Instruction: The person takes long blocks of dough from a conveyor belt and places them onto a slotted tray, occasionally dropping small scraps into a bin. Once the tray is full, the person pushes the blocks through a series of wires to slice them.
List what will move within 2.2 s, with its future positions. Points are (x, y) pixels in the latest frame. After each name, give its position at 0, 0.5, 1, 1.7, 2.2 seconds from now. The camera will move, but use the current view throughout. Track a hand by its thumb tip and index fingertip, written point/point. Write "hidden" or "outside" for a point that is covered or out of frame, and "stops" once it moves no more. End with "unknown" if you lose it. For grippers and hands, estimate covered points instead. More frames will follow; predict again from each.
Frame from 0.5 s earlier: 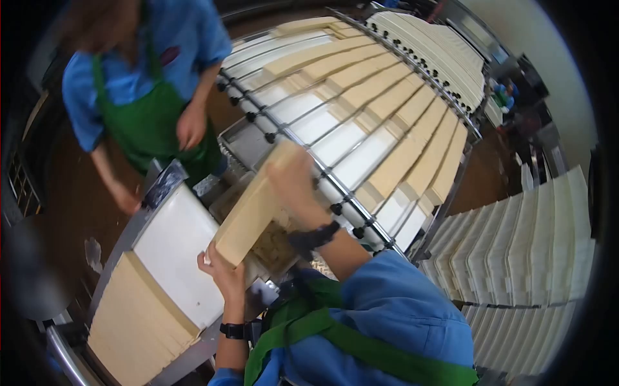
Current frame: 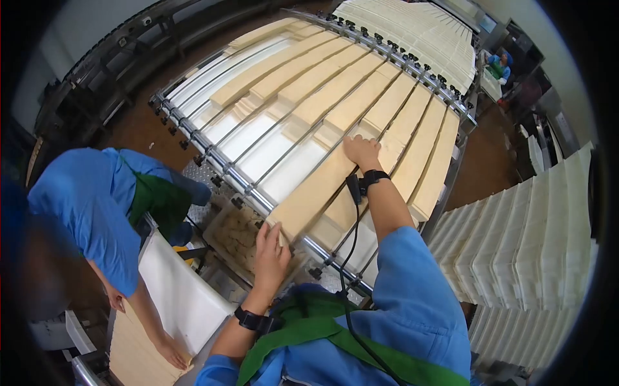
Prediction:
long dough block: (312, 193) (334, 172) (318, 174) hidden hidden
small dough scrap: hidden (291, 212) (228, 282) hidden hidden
left hand: (283, 248)/(277, 225) (291, 217)/(286, 198) (187, 322)/(179, 316) (176, 358)/(163, 367) (178, 358)/(161, 363)
right hand: (347, 140)/(357, 141) (342, 143)/(359, 129) (250, 219)/(251, 202) (140, 324)/(129, 311) (130, 320)/(125, 304)

